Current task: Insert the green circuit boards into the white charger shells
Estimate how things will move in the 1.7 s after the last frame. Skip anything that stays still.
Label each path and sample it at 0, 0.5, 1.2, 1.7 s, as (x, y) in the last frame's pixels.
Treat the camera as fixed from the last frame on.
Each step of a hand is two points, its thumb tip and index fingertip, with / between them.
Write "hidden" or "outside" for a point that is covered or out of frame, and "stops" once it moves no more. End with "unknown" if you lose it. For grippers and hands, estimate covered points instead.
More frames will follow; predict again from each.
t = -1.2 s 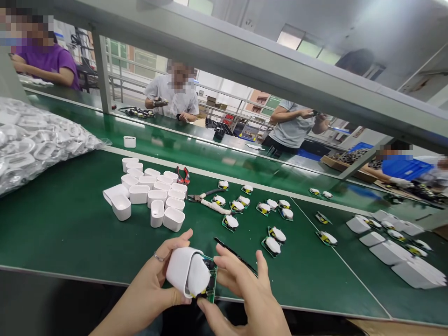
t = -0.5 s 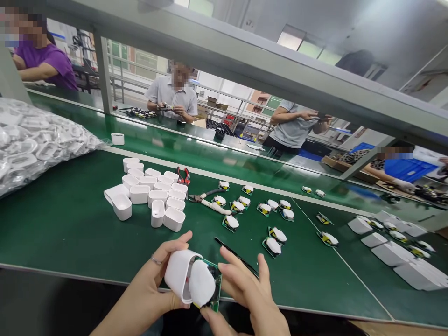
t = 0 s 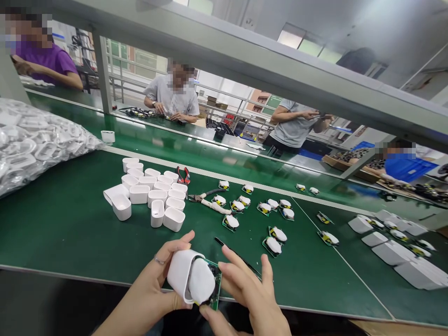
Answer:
white charger shell: (182, 274) (184, 275) (191, 281) (197, 278)
green circuit board with white pad: (206, 284) (207, 283) (193, 284) (197, 280)
left hand: (193, 300)/(187, 251) (196, 302)/(192, 253) (191, 315)/(198, 255) (193, 308)/(208, 263)
right hand: (208, 299)/(217, 270) (215, 293)/(215, 268) (196, 330)/(193, 283) (199, 304)/(198, 264)

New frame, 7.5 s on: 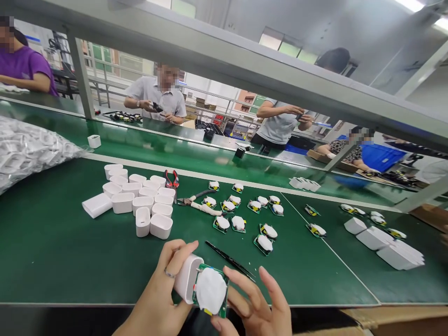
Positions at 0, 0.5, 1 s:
left hand: (185, 285)/(200, 245) (186, 284)/(203, 253) (191, 283)/(201, 254)

